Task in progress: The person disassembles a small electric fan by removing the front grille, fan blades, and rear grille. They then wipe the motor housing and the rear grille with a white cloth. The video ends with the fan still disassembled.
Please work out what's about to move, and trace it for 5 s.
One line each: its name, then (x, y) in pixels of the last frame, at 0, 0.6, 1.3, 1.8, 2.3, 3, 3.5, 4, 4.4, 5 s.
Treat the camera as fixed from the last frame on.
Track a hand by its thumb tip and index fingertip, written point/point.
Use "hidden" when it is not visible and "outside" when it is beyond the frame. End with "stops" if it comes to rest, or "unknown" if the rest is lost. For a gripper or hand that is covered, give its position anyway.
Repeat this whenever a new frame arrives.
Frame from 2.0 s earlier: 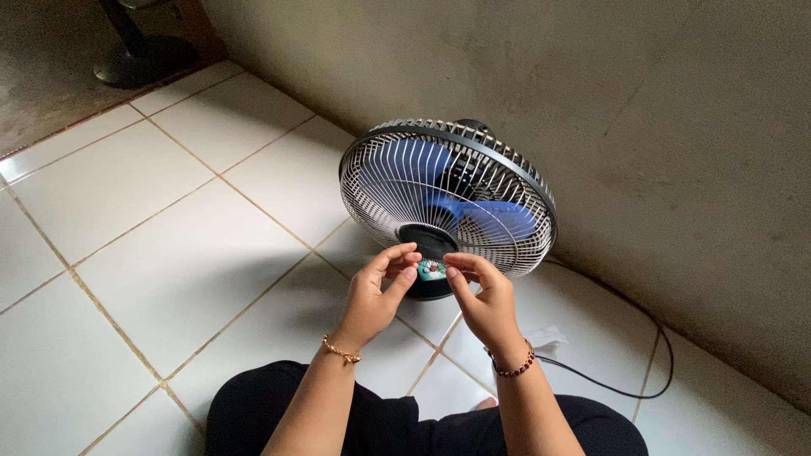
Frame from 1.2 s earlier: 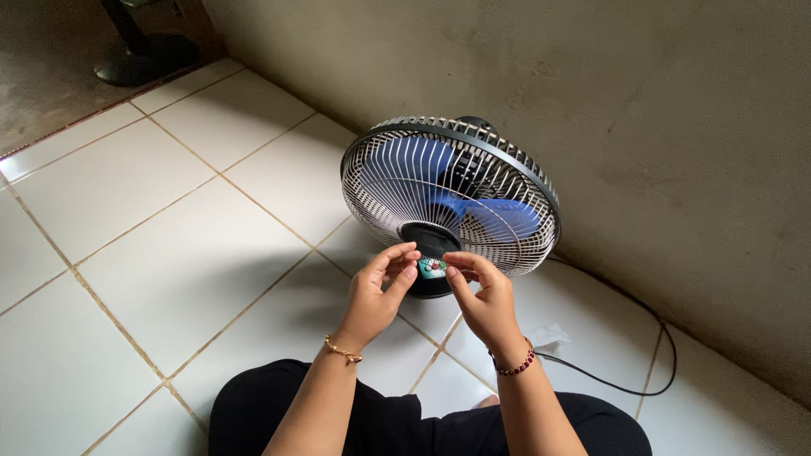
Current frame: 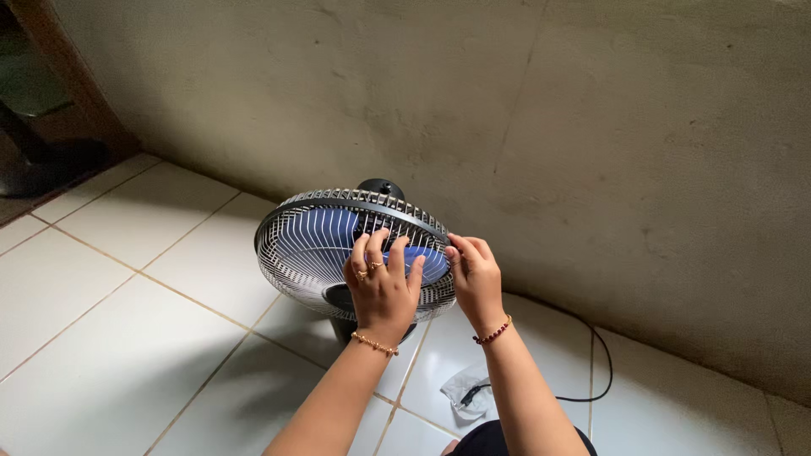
left hand: (423, 258)/(404, 239) (417, 255)/(398, 231) (397, 257)/(395, 229) (395, 258)/(395, 233) (394, 255)/(394, 234) (441, 322)/(436, 299) (442, 309)/(433, 293) stops
right hand: (449, 248)/(450, 236) (446, 250)/(449, 241) (423, 237)/(424, 222) (427, 234)/(427, 226) (425, 234)/(427, 223) (456, 298)/(459, 280) (449, 296)/(456, 275) (457, 291)/(463, 288) (450, 296)/(451, 266) (451, 271)/(449, 250)

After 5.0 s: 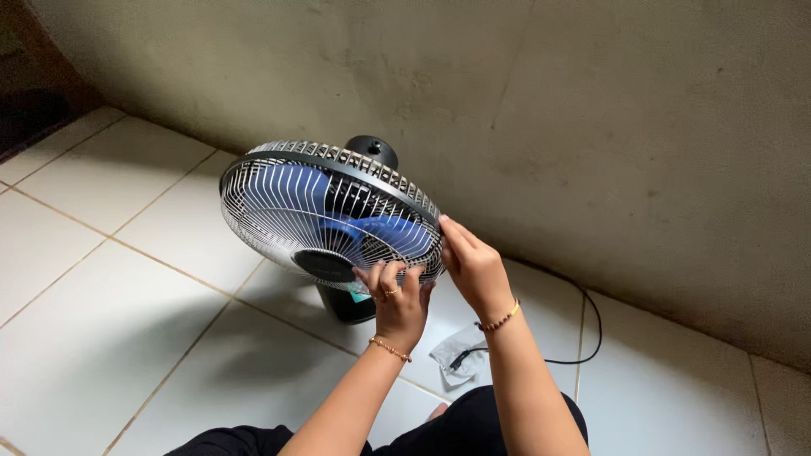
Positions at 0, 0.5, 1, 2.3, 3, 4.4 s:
left hand: (432, 283)/(422, 272) (423, 253)/(410, 233) (418, 243)/(409, 235) (419, 248)/(406, 236) (418, 252)/(405, 236) (407, 260)/(405, 246)
right hand: (446, 243)/(444, 220) (439, 236)/(440, 211) (450, 230)/(448, 213) (457, 236)/(448, 215) (454, 236)/(447, 222) (423, 224)/(429, 216)

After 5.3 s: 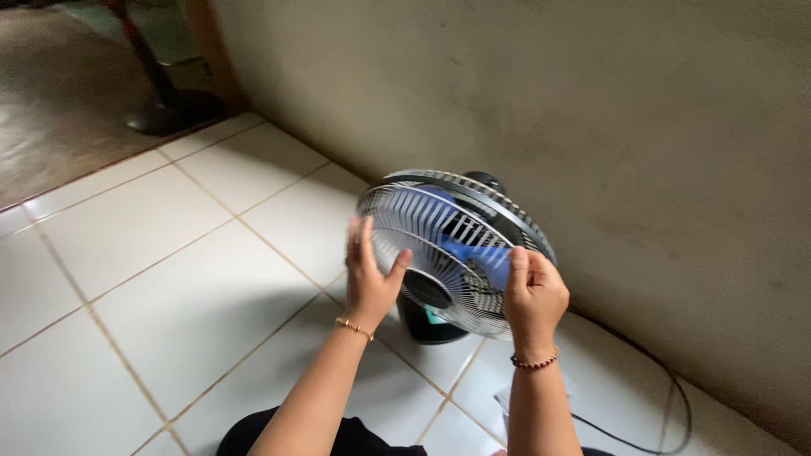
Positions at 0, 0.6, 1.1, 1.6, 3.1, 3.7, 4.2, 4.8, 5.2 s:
white wire front grille: (441, 263) (452, 264) (447, 295) (361, 332) (346, 327) (336, 337) stops
black blade cap nut: hidden hidden hidden (450, 249) (450, 249) (450, 249) (450, 249) (468, 258) (469, 260)
left hand: (410, 251)/(372, 218) (413, 244)/(370, 199) (371, 246)/(362, 226) (297, 298)/(297, 301) (296, 370)/(266, 346) (377, 301)/(372, 281) (406, 227)/(385, 199) (411, 222)/(396, 211) (407, 223)/(397, 218)
right hand: (516, 249)/(514, 255) (469, 208)/(489, 231) (458, 241)/(478, 260) (368, 326)/(387, 334) (367, 394)/(379, 385) (404, 308)/(407, 301) (464, 258)/(441, 268) (470, 259)/(450, 272) (464, 259)/(457, 281)

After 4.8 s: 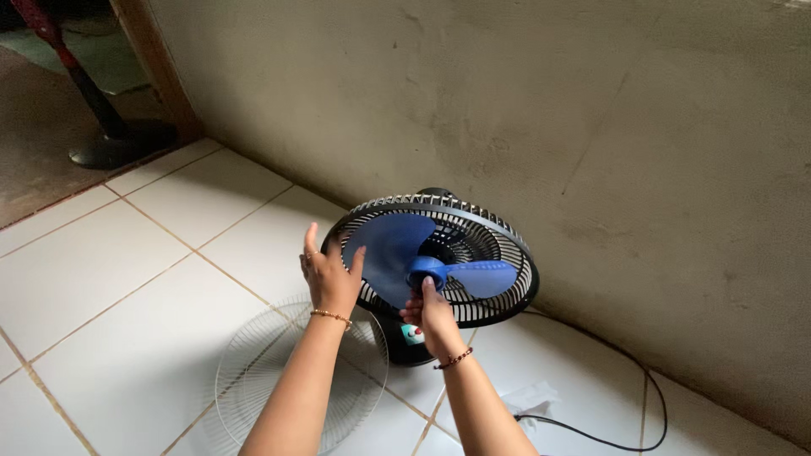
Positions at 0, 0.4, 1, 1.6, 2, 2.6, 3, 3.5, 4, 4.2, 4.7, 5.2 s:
right hand: (429, 280)/(411, 295) (423, 281)/(419, 304) (417, 282)/(430, 302) (441, 283)/(414, 295) (424, 283)/(417, 300) (438, 286)/(427, 291) (425, 287)/(436, 293) (431, 288)/(441, 296) (439, 290)/(421, 294) (417, 287)/(435, 298) (412, 288)/(434, 296) (423, 283)/(432, 302)

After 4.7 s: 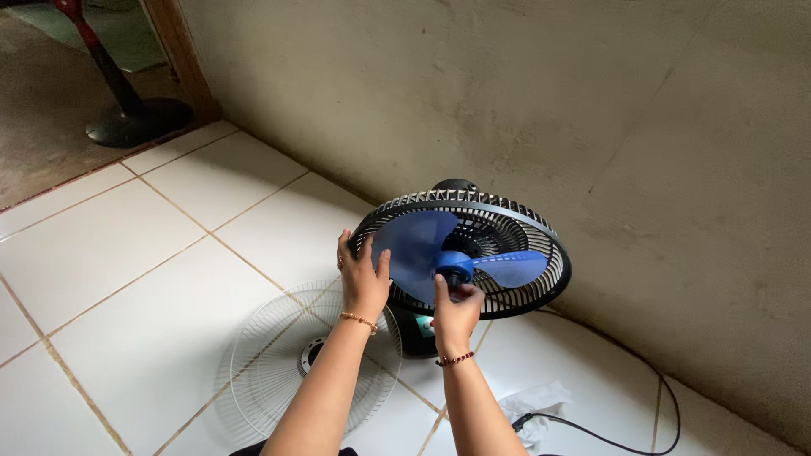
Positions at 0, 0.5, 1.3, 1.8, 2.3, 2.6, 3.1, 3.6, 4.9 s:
black blade cap nut: (452, 279) (450, 278) (449, 280) (450, 280) (450, 281) (447, 283) (448, 282) (456, 299) (323, 387)
left hand: (387, 252)/(370, 235) (387, 253)/(369, 233) (388, 255)/(370, 232) (387, 255)/(369, 233) (387, 255)/(368, 236) (387, 256)/(366, 232) (385, 257)/(369, 236) (386, 257)/(368, 235) (306, 377)/(303, 366)
right hand: (438, 279)/(459, 288) (450, 275)/(457, 294) (464, 281)/(439, 284) (440, 275)/(437, 287) (438, 267)/(448, 283) (461, 283)/(432, 281) (460, 284)/(436, 294) (437, 287)/(461, 288) (333, 401)/(326, 378)

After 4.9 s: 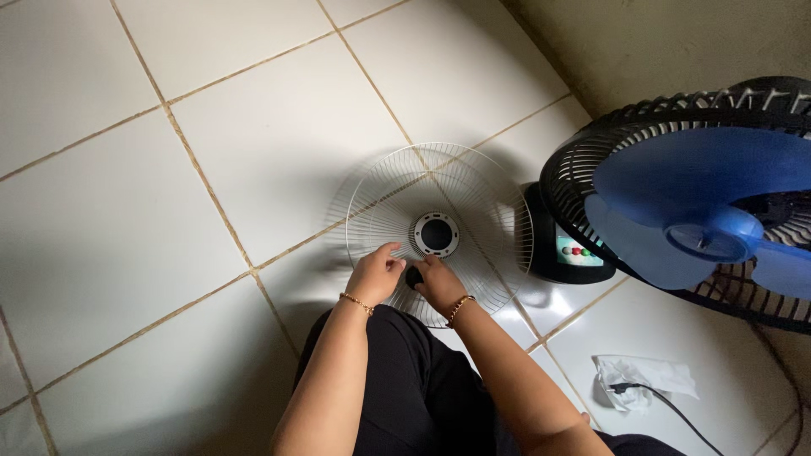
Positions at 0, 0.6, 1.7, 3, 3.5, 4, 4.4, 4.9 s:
blue fan blades: (713, 231) (713, 231) (700, 241) (748, 265) (740, 262) (744, 274) (750, 286) (721, 268)
black blade cap nut: (414, 276) (406, 293) (406, 293) (406, 293) (406, 293) (406, 293) (406, 293) hidden
left hand: (402, 263)/(399, 246) (517, 261)/(513, 233) (570, 195)/(572, 199) (692, 284)/(735, 218) (675, 269)/(727, 222) (682, 267)/(732, 236) (680, 273)/(734, 249) (726, 232)/(718, 189)
right hand: (418, 289)/(416, 263) (547, 260)/(571, 243) (678, 273)/(674, 263) (661, 266)/(709, 247) (661, 258)/(705, 242) (667, 258)/(697, 253) (667, 268)/(699, 264) (670, 265)/(703, 251)

